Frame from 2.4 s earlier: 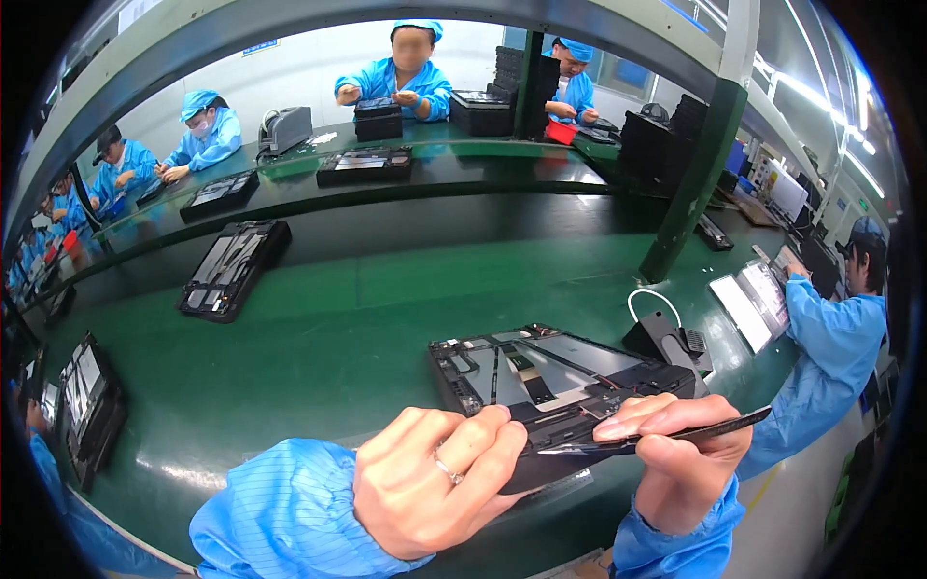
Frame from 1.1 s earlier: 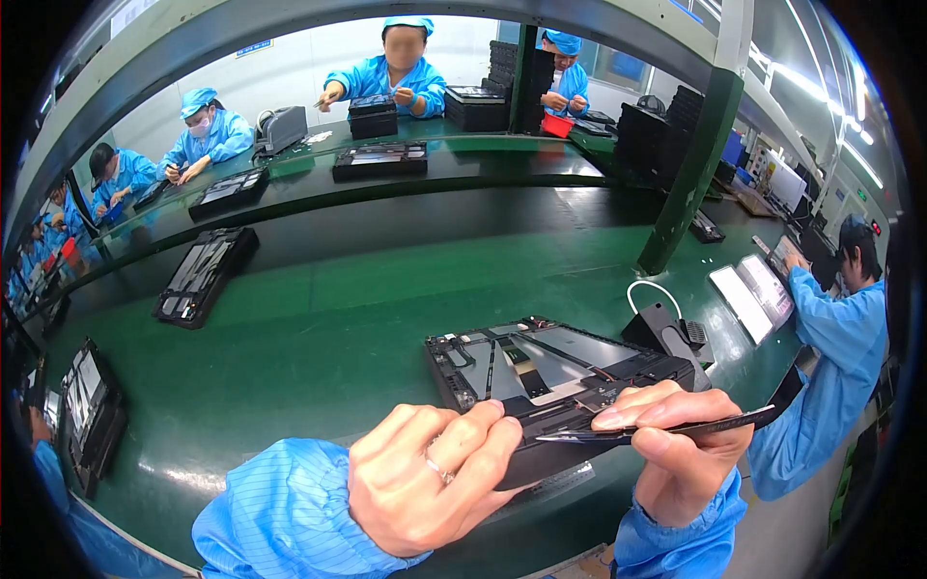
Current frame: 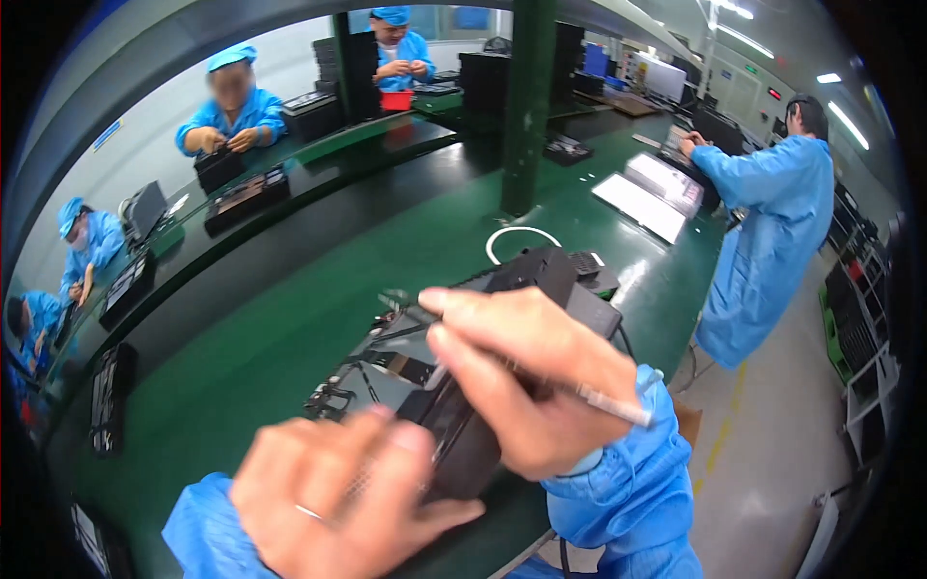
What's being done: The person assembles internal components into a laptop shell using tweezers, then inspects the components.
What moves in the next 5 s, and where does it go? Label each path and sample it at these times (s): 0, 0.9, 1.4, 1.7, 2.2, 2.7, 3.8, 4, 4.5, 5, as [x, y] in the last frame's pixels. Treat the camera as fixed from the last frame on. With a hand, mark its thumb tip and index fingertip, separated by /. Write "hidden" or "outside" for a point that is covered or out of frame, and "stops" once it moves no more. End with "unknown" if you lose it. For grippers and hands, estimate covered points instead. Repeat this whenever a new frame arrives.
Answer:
black tweezers: [521, 365] [459, 268] [471, 486] [468, 484] [468, 476] [442, 469] [346, 435] [346, 439] [334, 485] [447, 467]
laptop shell on black foam tray: [442, 369] [361, 379] [372, 420] [372, 424] [376, 420] [371, 424] [321, 415] [321, 416] [327, 415] [198, 333]
left hand: [447, 499]/[403, 423] [275, 449]/[262, 408] [364, 504]/[364, 481] [363, 504]/[362, 485] [366, 500]/[366, 481] [344, 504]/[320, 468] [311, 488]/[272, 457] [311, 489]/[271, 459] [301, 497]/[272, 462] [168, 377]/[158, 351]
right hand: [442, 350]/[456, 307] [472, 259]/[470, 254] [454, 495]/[451, 486] [445, 494]/[445, 484] [448, 485]/[447, 478] [445, 469]/[441, 457] [345, 438]/[340, 425] [343, 441]/[339, 429] [355, 506]/[321, 491] [429, 467]/[419, 451]

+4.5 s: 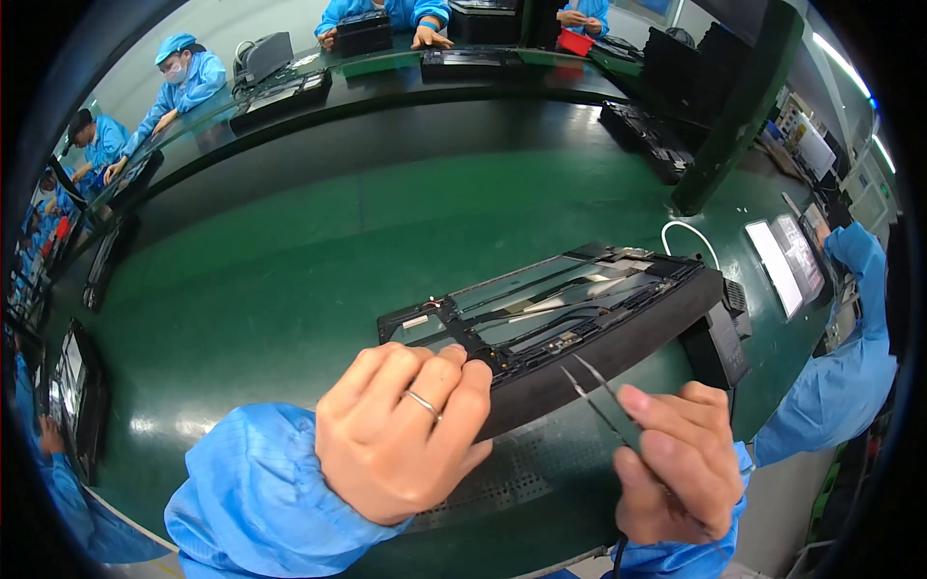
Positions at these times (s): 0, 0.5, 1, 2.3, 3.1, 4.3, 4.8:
black tweezers: [626, 423] [663, 423] [645, 399] [559, 375] [512, 354] [689, 358] [714, 255]
laptop shell on black foam tray: [547, 326] [332, 174] [324, 138] [240, 209] stops
left hand: [459, 423]/[478, 371] [282, 203]/[291, 162] [380, 154]/[416, 122] [457, 438]/[478, 412] [416, 422]/[440, 395] [422, 423]/[444, 395] [461, 370]/[463, 324]
right hand: [614, 453]/[649, 429] [624, 419]/[654, 399] [609, 397]/[628, 378] [534, 381]/[531, 368] [488, 357]/[486, 362] [678, 351]/[671, 349] [706, 244]/[702, 243]

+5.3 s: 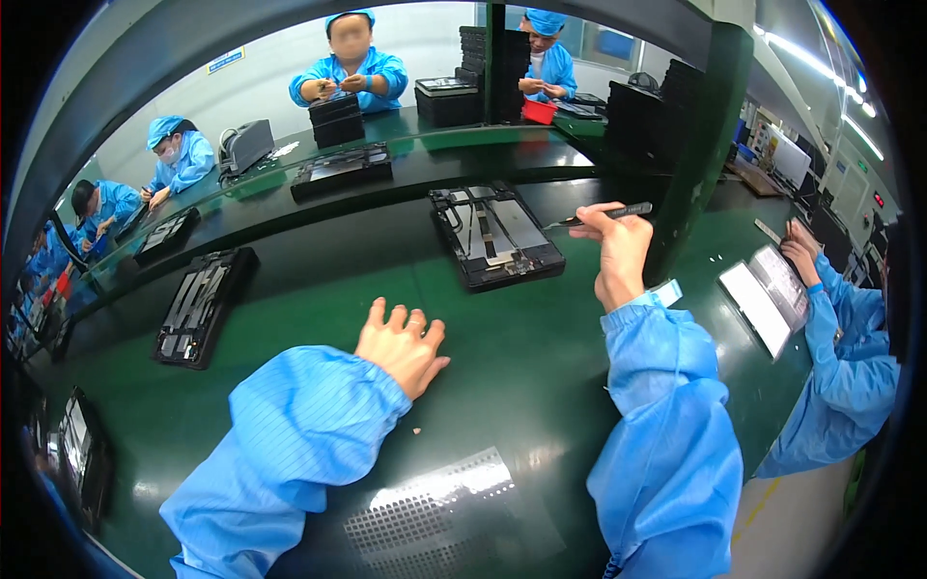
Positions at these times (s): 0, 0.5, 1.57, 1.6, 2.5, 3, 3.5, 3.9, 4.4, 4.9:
black tweezers: [601, 216] [549, 237] [710, 520] [712, 540] outside outside outside outside outside [771, 320]
laptop shell on black foam tray: [494, 233] [487, 233] [441, 554] [440, 563] outside outside outside outside [342, 572] [542, 421]
left hand: [439, 361]/[434, 323] [479, 298]/[458, 259] [406, 576]/[374, 549] outside/[384, 565] outside/[367, 575] outside/[344, 578] outside/[337, 576] outside outside [392, 440]/[382, 388]
right hand: [584, 209]/[585, 210] [542, 231]/[543, 228] [740, 515]/[734, 497] [739, 538]/[740, 522] outside outside outside outside outside [773, 321]/[773, 292]

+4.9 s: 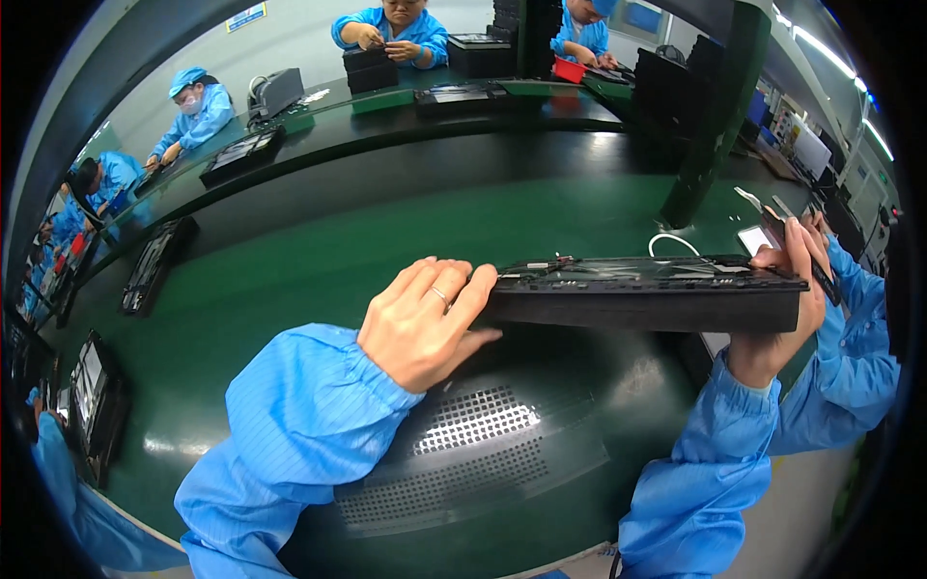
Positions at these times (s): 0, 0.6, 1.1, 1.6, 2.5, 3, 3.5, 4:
black tweezers: [789, 239] [635, 229] [567, 425] [565, 433] [541, 338] [514, 331] [511, 335] [513, 339]
laptop shell on black foam tray: [630, 292] [524, 308] [460, 345] [456, 348] [424, 331] [419, 324] [418, 327] hidden
left hand: [478, 332]/[488, 267] [384, 360]/[410, 301] [412, 433]/[406, 432] [405, 434]/[396, 436] [361, 416]/[350, 359] stops
right hand: [791, 237]/[790, 220] [655, 223]/[645, 215] [548, 427]/[548, 419] [535, 439]/[535, 432] [537, 337]/[540, 313] [510, 330]/[510, 314] [503, 335]/[503, 320] [500, 342]/[501, 324]

